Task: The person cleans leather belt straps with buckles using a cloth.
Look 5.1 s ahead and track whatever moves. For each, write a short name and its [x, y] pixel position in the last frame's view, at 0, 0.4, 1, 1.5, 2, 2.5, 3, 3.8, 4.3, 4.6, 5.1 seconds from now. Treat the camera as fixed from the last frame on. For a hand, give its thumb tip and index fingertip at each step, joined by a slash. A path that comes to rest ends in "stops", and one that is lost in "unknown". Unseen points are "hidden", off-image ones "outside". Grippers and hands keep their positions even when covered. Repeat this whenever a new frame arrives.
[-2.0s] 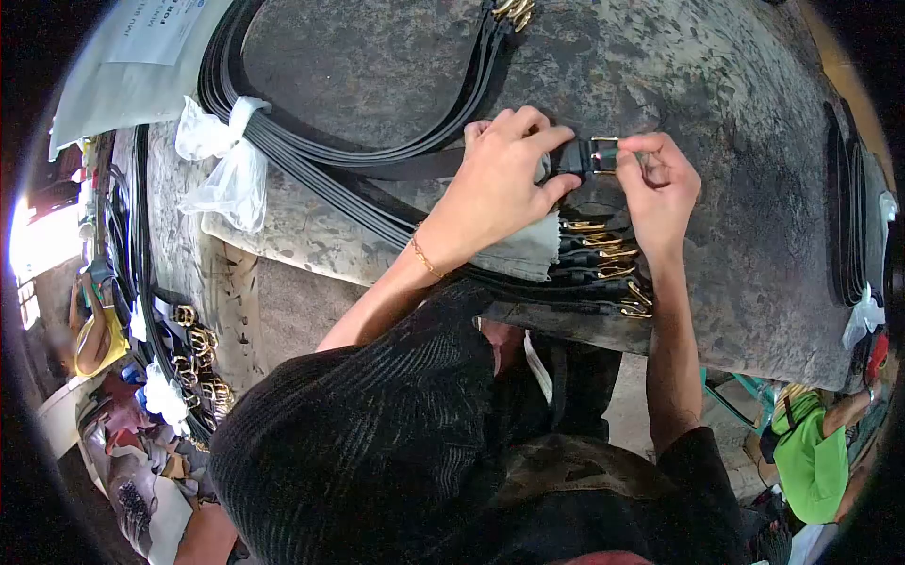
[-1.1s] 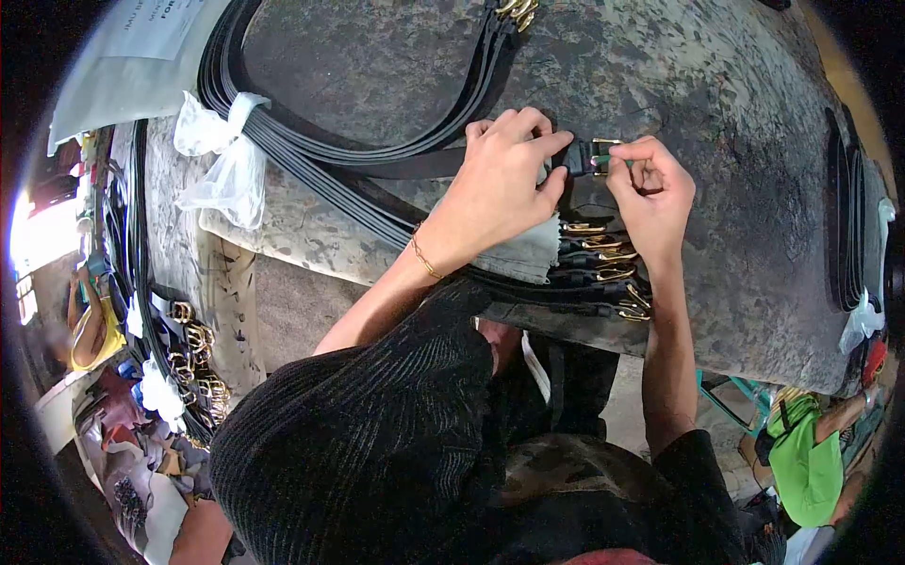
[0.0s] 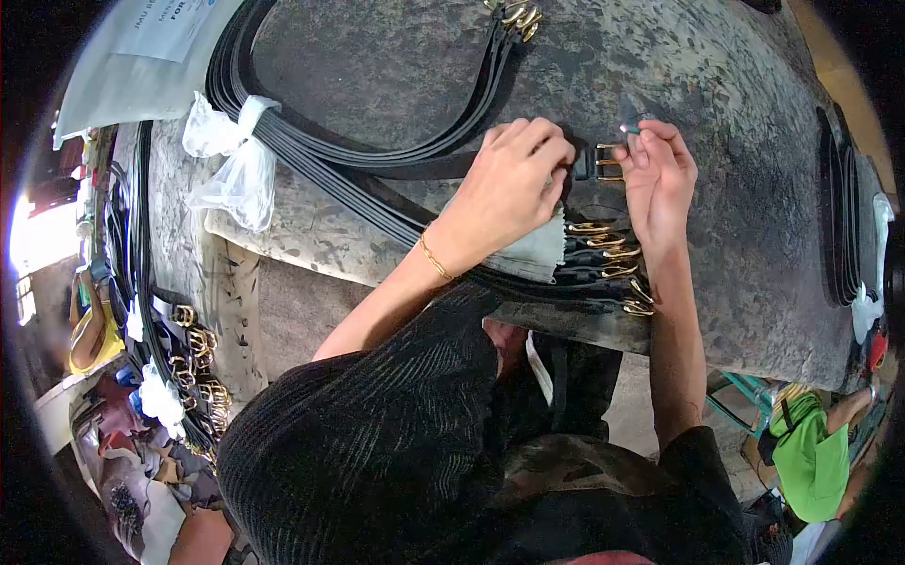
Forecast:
grey cleaning cloth: [534, 250] [536, 250] [535, 252] [534, 251] [529, 243] [530, 241] [528, 235] [532, 239] [540, 248] [540, 247] [528, 220]
small green stick tool: [633, 129] [610, 141] [634, 126] [631, 127] [589, 142] [578, 145] [614, 123] [635, 115] [640, 111] [644, 109] [648, 107]
left hand: [558, 175]/[565, 157] [557, 170]/[566, 162] [562, 188]/[569, 180] [558, 168]/[556, 160] [548, 158]/[541, 152] [548, 161]/[540, 151] [528, 172]/[534, 137] [533, 192]/[567, 172] [568, 174]/[595, 154] [570, 187]/[614, 171] [542, 127]/[558, 94]
right hand: [642, 133]/[641, 122] [626, 136]/[625, 125] [648, 131]/[644, 123] [645, 132]/[642, 124] [597, 142]/[598, 136] [581, 157]/[582, 144] [629, 126]/[625, 118] [653, 123]/[644, 109] [654, 122]/[648, 107] [657, 120]/[653, 107] [664, 119]/[659, 107]

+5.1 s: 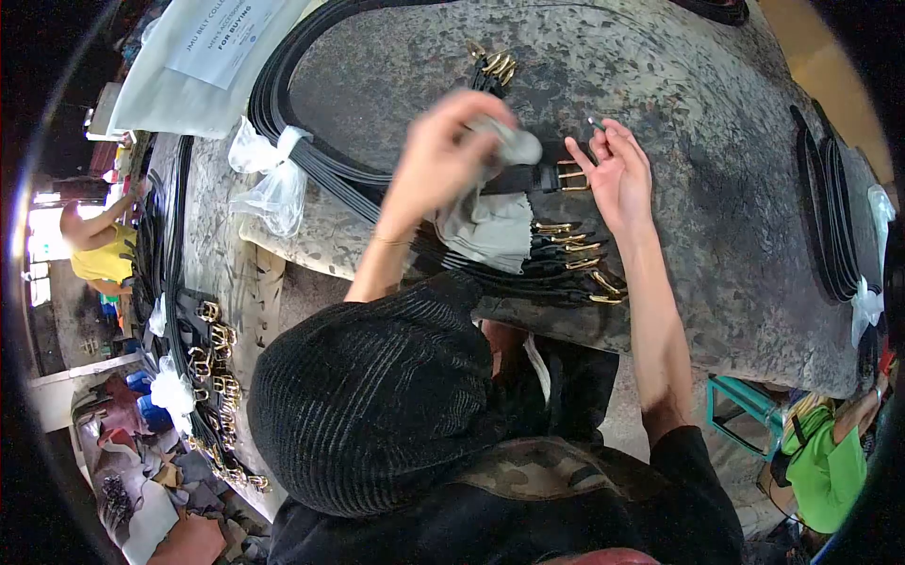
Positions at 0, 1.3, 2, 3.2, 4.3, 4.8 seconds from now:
grey cleaning cloth: [488, 212] [470, 203] [475, 246] [326, 241] [453, 428] [473, 285]
small green stick tool: [597, 124] [595, 118] [679, 156] [782, 390] [697, 198] [705, 199]
black belt with gold buckle: [540, 177] [545, 176] [525, 217] [539, 212] hidden hidden
left hand: [494, 143]/[503, 118] [508, 210]/[530, 201] [429, 244]/[466, 230] [287, 174]/[319, 128] [507, 544]/[516, 441] [469, 523]/[542, 443]
right hand: [611, 133]/[606, 123] [604, 136]/[595, 119] [666, 175]/[661, 159] [768, 395]/[771, 393] [692, 212]/[706, 231] [701, 212]/[703, 221]

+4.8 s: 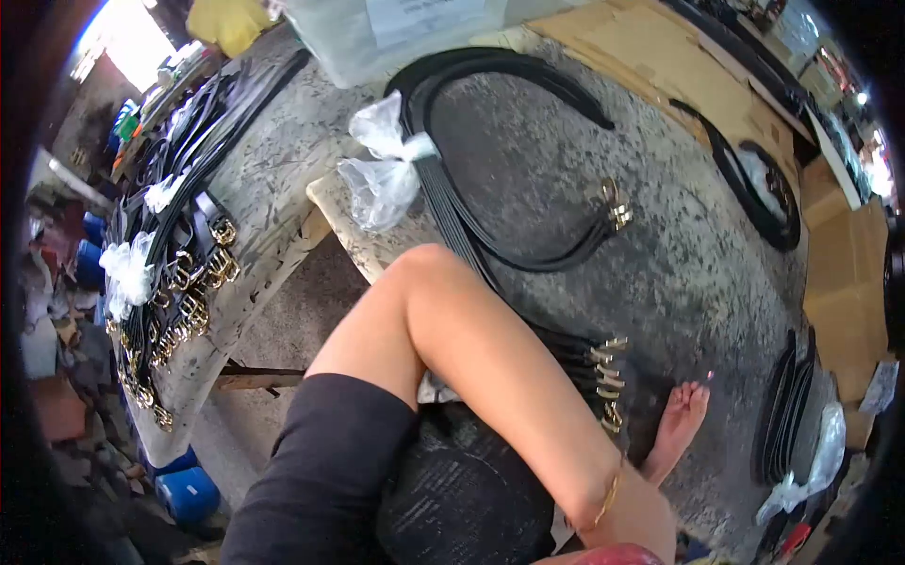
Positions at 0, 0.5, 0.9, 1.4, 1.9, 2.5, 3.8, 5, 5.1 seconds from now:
grey cleaning cloth: [561, 379] [548, 331] [525, 295] [529, 296] [532, 303] [556, 327] [560, 335] [566, 335] [570, 335]
small green stick tool: [706, 380] [702, 380] [704, 377] [703, 375] [702, 368] [658, 266] [671, 277] [634, 298] [646, 286]
left hand: [601, 541]/[613, 502] [594, 308]/[584, 275] [594, 314]/[585, 280] [599, 309]/[586, 274] [609, 321]/[605, 299] [612, 283]/[604, 265] [623, 304]/[628, 291] [622, 291]/[621, 286] [621, 292]/[625, 284]
right hand: [699, 388]/[696, 395] [697, 387]/[697, 401] [699, 386]/[699, 400] [699, 385]/[698, 400] [700, 377]/[701, 392] [661, 276]/[659, 267] [673, 282]/[673, 278] [642, 292]/[647, 298] [649, 286]/[651, 290]

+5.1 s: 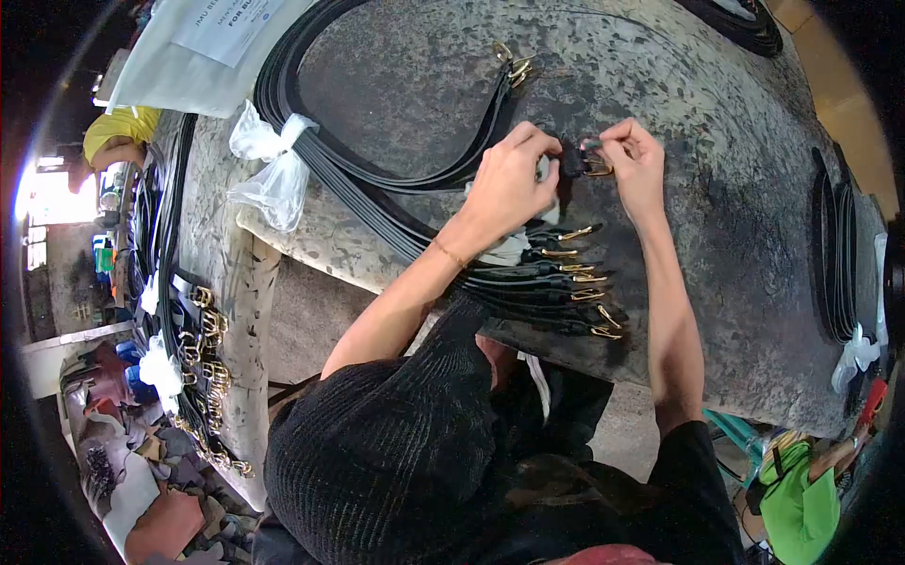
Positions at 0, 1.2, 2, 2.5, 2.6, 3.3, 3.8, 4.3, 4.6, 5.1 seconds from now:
small green stick tool: [593, 144] [583, 147] [590, 143] [595, 140] [586, 147] [603, 135] [594, 138] [572, 144] [566, 156] [568, 167]
black belt with gold buckle: [570, 162] [569, 162] [569, 163] [569, 164] [566, 164] [569, 164] [565, 161] [554, 152] [555, 166] [553, 166]
left hand: [555, 165]/[558, 154] [555, 190]/[562, 173] [550, 173]/[549, 158] [543, 177]/[542, 173] [538, 175]/[537, 171] [561, 191]/[568, 174] [541, 172]/[544, 164] [530, 155]/[534, 149] [530, 166]/[538, 158] [532, 167]/[538, 162]
right hand: [596, 143]/[600, 147] [589, 146]/[591, 144] [601, 141]/[599, 140] [608, 137]/[605, 136] [602, 140]/[599, 138] [616, 131]/[612, 128] [610, 135]/[605, 132] [585, 144]/[585, 138] [577, 149]/[578, 147] [576, 161]/[579, 162]

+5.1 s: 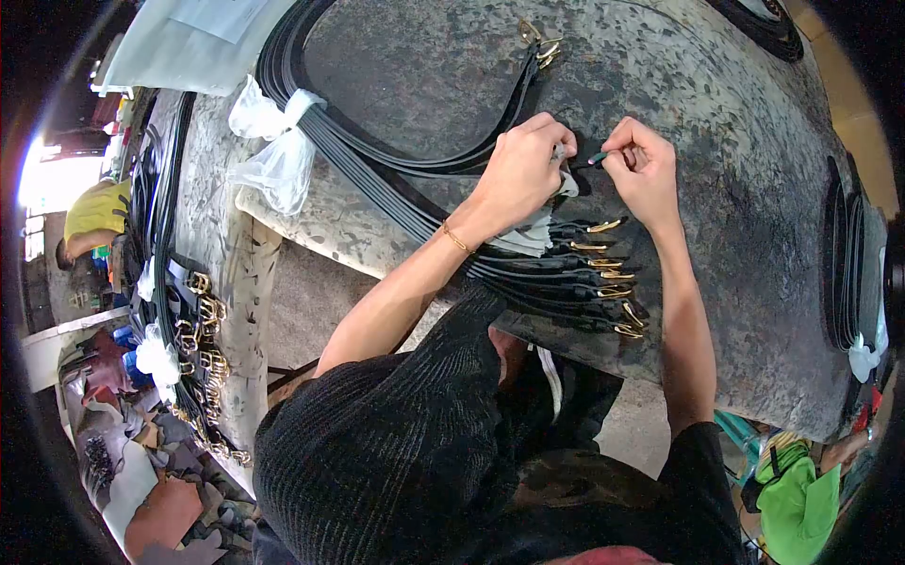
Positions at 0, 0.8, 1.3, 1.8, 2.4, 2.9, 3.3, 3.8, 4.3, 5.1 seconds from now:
grey cleaning cloth: [530, 230] [530, 229] [528, 230] [529, 229] [527, 228] [537, 204] [531, 234] [534, 228] [536, 239] [547, 237]
small green stick tool: [598, 157] [603, 155] [595, 160] [594, 160] [596, 157] [629, 125] [655, 119] stops
black belt with gold buckle: [583, 155] [586, 157] [585, 160] [584, 161] [586, 160] [595, 158] stops
left hand: [560, 155]/[568, 150] [565, 155]/[569, 151] [565, 156]/[568, 152] [564, 158]/[569, 153] [566, 157]/[569, 152] [557, 151]/[549, 131] [572, 185]/[592, 174] [562, 179]/[581, 163] [580, 178]/[594, 156] [594, 182]/[602, 168]
right hand: [607, 152]/[610, 153] [608, 151]/[612, 150] [603, 156]/[610, 154] [604, 154]/[608, 153] [604, 153]/[608, 152] [647, 127]/[642, 123] [667, 121]/[662, 116] stops

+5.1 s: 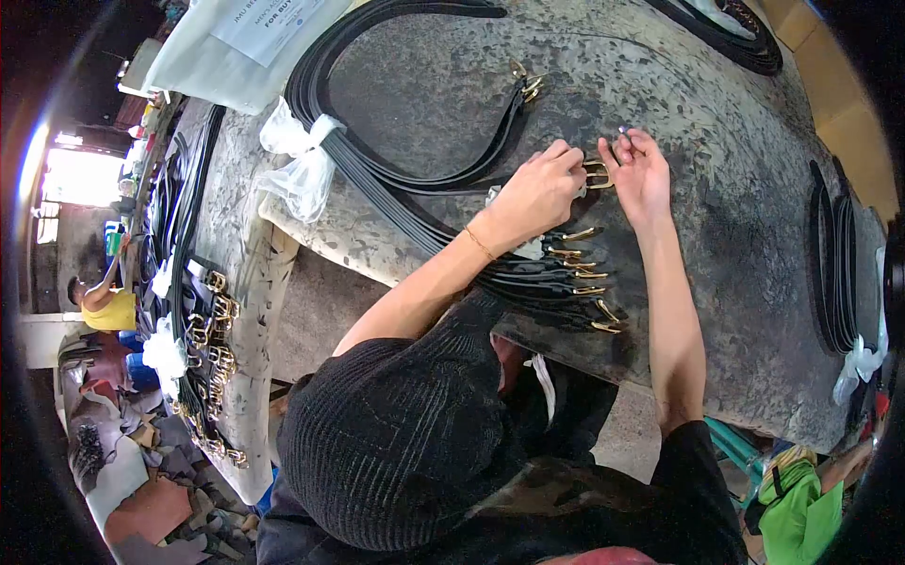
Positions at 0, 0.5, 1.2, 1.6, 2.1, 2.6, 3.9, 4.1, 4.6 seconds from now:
grey cleaning cloth: [529, 243] [510, 217] [507, 200] [505, 219] [511, 220] [518, 219] stops
small green stick tool: [625, 134] [625, 133] [624, 133] [649, 127] [612, 133] [616, 132] [593, 154] [591, 152] [615, 139]
left hand: [569, 195]/[576, 181] [535, 159]/[544, 142] [537, 177]/[536, 175] [550, 177]/[549, 166] [562, 169]/[562, 154] [566, 170]/[569, 158] [563, 143]/[564, 141] [562, 144]/[562, 142] [578, 176]/[583, 165]
right hand: [634, 138]/[630, 134] [634, 137]/[631, 134] [633, 138]/[629, 134] [662, 131]/[660, 125] [623, 139]/[619, 133] [627, 138]/[624, 132] [599, 152]/[601, 151] [597, 156]/[600, 152] [626, 140]/[624, 140]

